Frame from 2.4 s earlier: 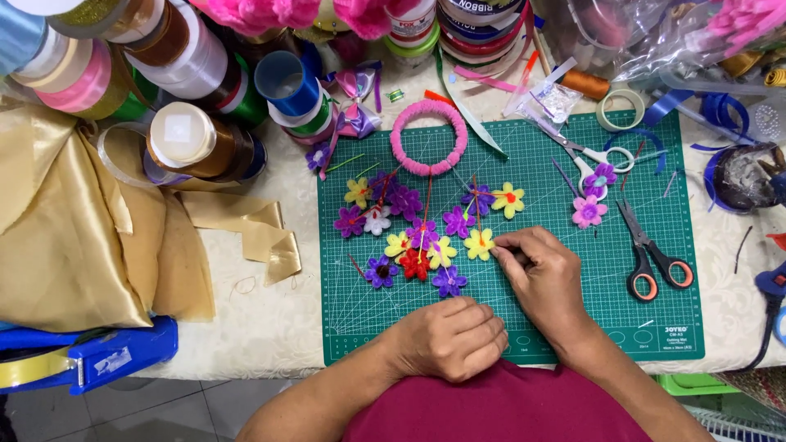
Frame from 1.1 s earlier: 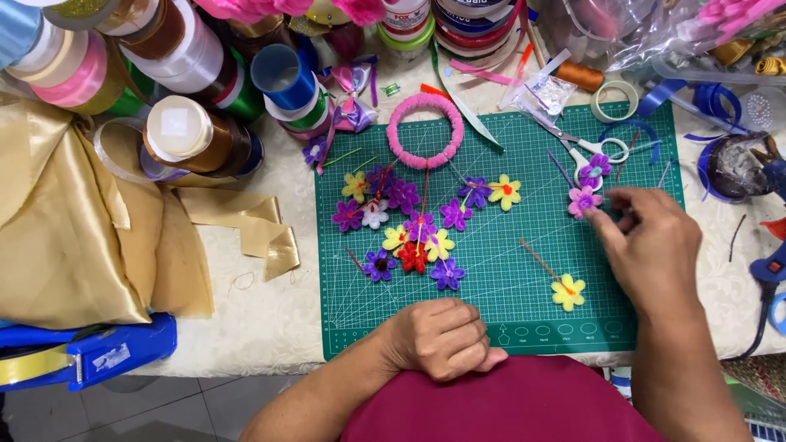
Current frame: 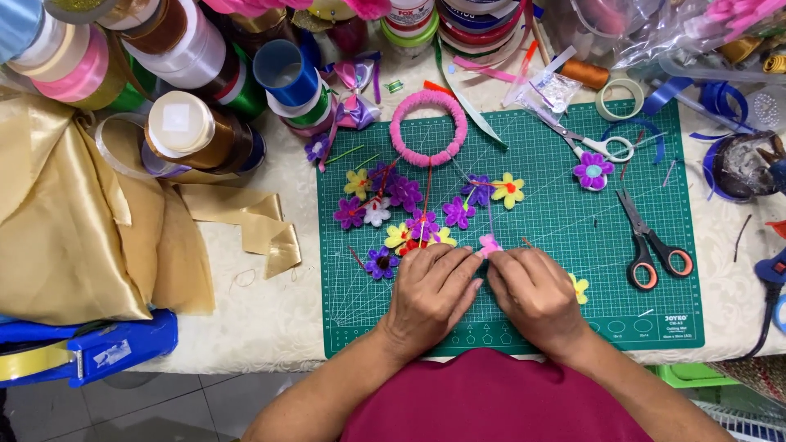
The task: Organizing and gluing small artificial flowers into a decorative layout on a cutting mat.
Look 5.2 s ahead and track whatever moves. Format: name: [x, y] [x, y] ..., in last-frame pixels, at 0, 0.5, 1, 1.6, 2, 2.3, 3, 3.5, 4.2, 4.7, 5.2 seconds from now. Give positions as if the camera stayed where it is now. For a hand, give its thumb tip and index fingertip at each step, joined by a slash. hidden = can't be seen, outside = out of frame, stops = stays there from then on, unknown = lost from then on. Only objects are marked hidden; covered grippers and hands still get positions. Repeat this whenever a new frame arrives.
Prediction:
light pink flower: [489, 247] [474, 244] [469, 243] [467, 242] [468, 239] [469, 240] [477, 236] stops
purple flower with light blue center: [592, 171] [592, 171] [592, 171] [592, 171] [592, 171] [592, 171] [592, 171] [592, 171] [591, 171] [623, 170] [541, 236]
left hand: [480, 276]/[480, 254] [502, 328]/[481, 324] [503, 347]/[473, 339] [503, 344]/[469, 339] [502, 345]/[469, 337] [502, 344]/[468, 337] [479, 271]/[476, 255] [474, 251]/[480, 244] [479, 256]/[484, 244] [482, 256]/[483, 239] [486, 266]/[484, 240]
right hand: [488, 258]/[489, 256] [502, 251]/[493, 245] [472, 259]/[480, 241] [467, 255]/[475, 241] [470, 250]/[478, 239] [473, 252]/[480, 240] [573, 214]/[582, 201] [532, 223]/[538, 209] [585, 189]/[602, 168] [617, 168]/[620, 169] [554, 241]/[558, 222]

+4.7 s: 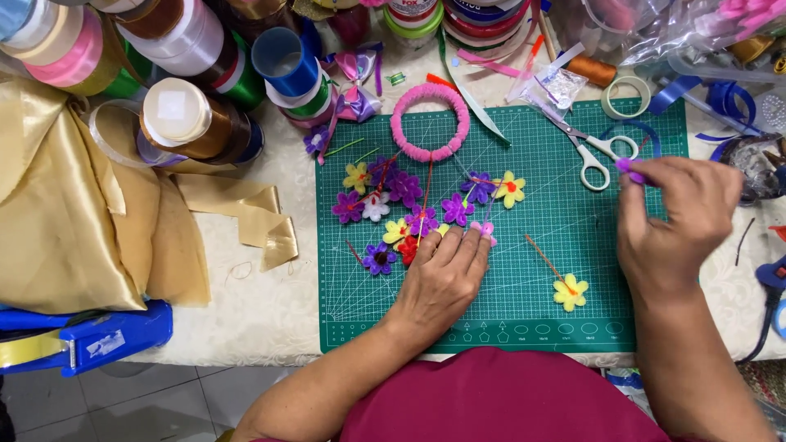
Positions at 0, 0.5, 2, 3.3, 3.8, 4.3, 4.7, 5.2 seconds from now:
purple flower with light blue center: [630, 169] [544, 234] [515, 220] stops
left hand: [484, 253]/[486, 236] [487, 263]/[486, 237] [489, 265]/[484, 231] [506, 290]/[507, 285] [497, 277]/[498, 258] [491, 274]/[491, 251] [487, 268]/[489, 249] [490, 311]/[495, 298]
right hand: [624, 167]/[627, 168] [557, 240]/[562, 220] [527, 228]/[531, 211] [521, 228]/[528, 213] [516, 226]/[520, 214] [515, 225]/[518, 215] [566, 221]/[567, 215] [560, 312]/[566, 278]

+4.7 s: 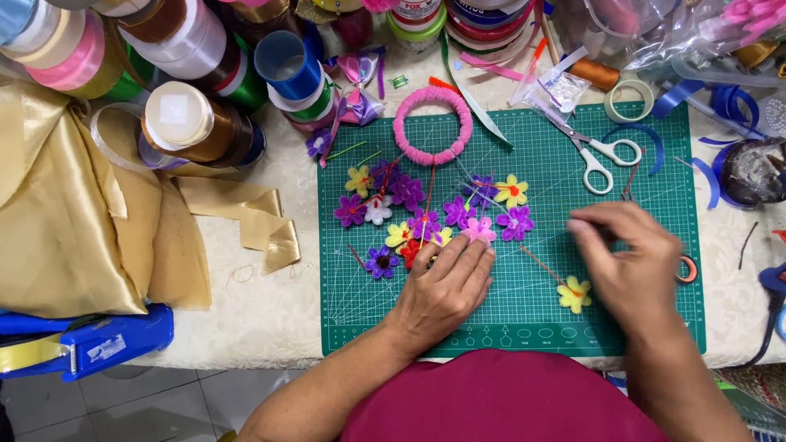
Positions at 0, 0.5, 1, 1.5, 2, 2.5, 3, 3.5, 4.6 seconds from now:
yellow flower with orange stem: [574, 295] [568, 299] [568, 300] [550, 302] hidden hidden hidden [605, 281] [605, 281]
purple flower with light blue center: [515, 222] [515, 222] [515, 222] [515, 222] [515, 222] [516, 228] [575, 212] stops
left hand: [489, 272]/[491, 253] [493, 316]/[498, 303] [463, 293]/[467, 285] [450, 255]/[452, 246] [450, 244]/[450, 233] [441, 255]/[443, 245] [466, 255]/[466, 237] [450, 232]/[458, 215] [459, 227]/[463, 194]
right hand: [568, 225]/[569, 219] [562, 315]/[568, 281] [558, 306]/[568, 297] [546, 293]/[553, 285] [509, 260]/[505, 245] [523, 239]/[519, 236] [540, 246]/[535, 235] [502, 248]/[498, 239] [481, 249]/[496, 237]

